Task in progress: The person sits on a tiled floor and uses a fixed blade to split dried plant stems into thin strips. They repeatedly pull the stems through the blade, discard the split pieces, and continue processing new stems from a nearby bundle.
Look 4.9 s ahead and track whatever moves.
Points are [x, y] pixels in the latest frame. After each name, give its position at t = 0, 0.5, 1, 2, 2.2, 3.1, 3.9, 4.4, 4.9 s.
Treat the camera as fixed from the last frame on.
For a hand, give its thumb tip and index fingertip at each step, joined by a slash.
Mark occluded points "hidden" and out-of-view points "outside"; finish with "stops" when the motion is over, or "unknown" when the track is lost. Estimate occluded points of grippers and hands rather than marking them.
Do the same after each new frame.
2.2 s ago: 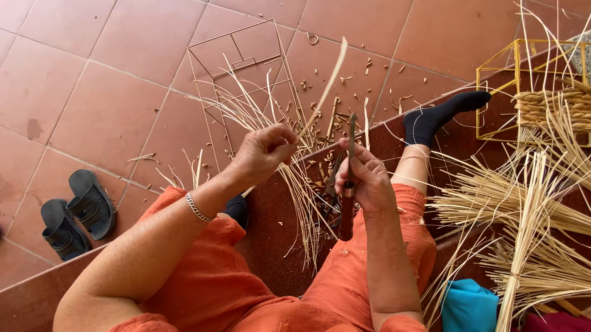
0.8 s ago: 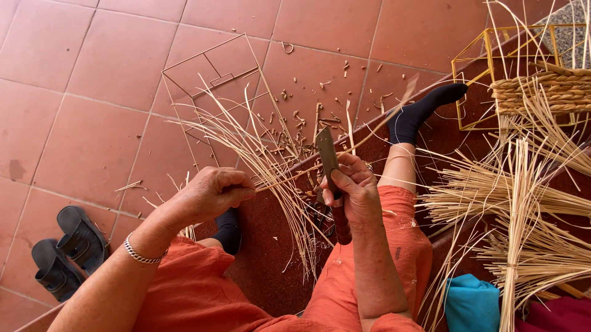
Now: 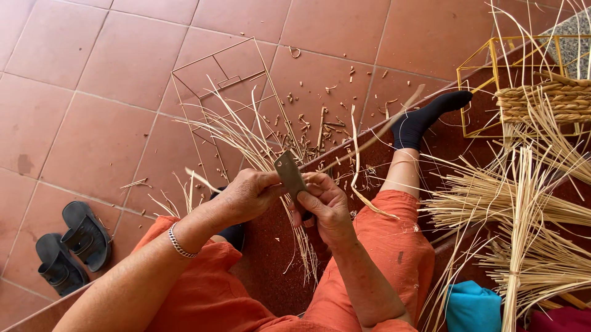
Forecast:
wooden-handled knife: [301, 196] [330, 195] [362, 186] [370, 185] [375, 182] [355, 180] [343, 197] [322, 200] [335, 195]
long thin rattan strip: [319, 172] [299, 184] [266, 183] [269, 183] [271, 181] [291, 148] [293, 145] [298, 175] [289, 181]
left hand: [287, 189]/[292, 181] [279, 194]/[283, 189] [249, 190]/[253, 187] [264, 189]/[269, 184] [262, 186]/[267, 180] [291, 189]/[290, 176] [282, 152]/[284, 148] [294, 179]/[295, 176] [284, 186]/[286, 181]
right hand: [304, 194]/[303, 180] [335, 182]/[335, 174] [371, 173]/[372, 164] [379, 170]/[379, 161] [389, 166]/[388, 158] [369, 164]/[357, 149] [355, 168]/[344, 145] [323, 184]/[317, 172] [341, 179]/[336, 171]

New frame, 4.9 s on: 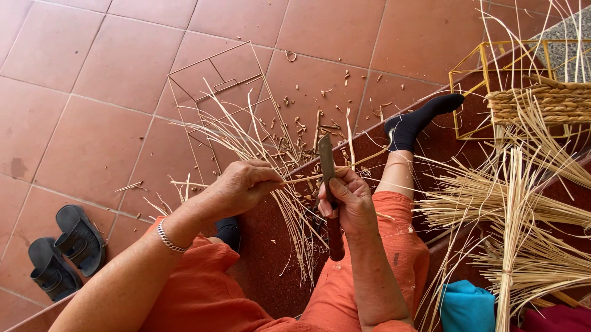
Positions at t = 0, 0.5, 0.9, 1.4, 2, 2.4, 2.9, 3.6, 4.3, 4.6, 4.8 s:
wooden-handled knife: [331, 196] [346, 192] [354, 190] [371, 186] [347, 192] [374, 186] [382, 187] [317, 204] [325, 200] [327, 200] [351, 189]
long thin rattan strip: [284, 183] [267, 183] [260, 183] [251, 180] [272, 186] [262, 188] [247, 170] [210, 176] [205, 189] stops
left hand: [280, 187]/[281, 183] [260, 188]/[264, 182] [251, 188]/[256, 182] [246, 184]/[251, 179] [265, 193]/[266, 190] [258, 194]/[260, 193] [253, 174]/[257, 169] [274, 182]/[278, 175] [286, 189]/[285, 186] [282, 191]/[283, 188] [274, 189]/[276, 185]
right hand: [336, 180]/[331, 172] [353, 176]/[349, 168] [363, 173]/[358, 166] [381, 170]/[376, 163] [353, 176]/[352, 170] [385, 171]/[382, 168] [392, 169]/[385, 166] [317, 185]/[308, 172] [329, 181]/[322, 174] [333, 180]/[325, 176] [355, 169]/[349, 166]

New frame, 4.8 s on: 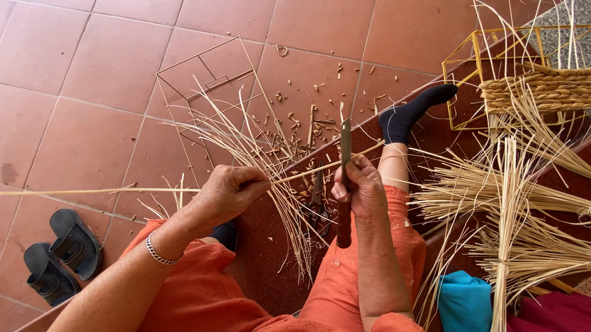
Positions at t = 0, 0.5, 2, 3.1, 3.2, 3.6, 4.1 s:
wooden-handled knife: [345, 183] [371, 173] [355, 191] [351, 197] [358, 195] [426, 195] [343, 202]
long thin rattan strip: [196, 190] [182, 182] [179, 272] hidden hidden hidden hidden
wide bent pale rattan offcut: [342, 113] [342, 113] [342, 113] [349, 164] [356, 156] [435, 97] [432, 130]
left hand: [268, 185]/[269, 181] [253, 175]/[254, 170] [170, 245]/[164, 242] [195, 210]/[200, 200] [202, 222]/[206, 214] [218, 246]/[222, 234] [251, 256]/[254, 244]
right hand: [349, 162]/[343, 159] [385, 149]/[379, 146] [342, 147]/[340, 152] [349, 160]/[350, 152] [364, 158]/[362, 148] [455, 175]/[466, 153] [351, 168]/[343, 168]

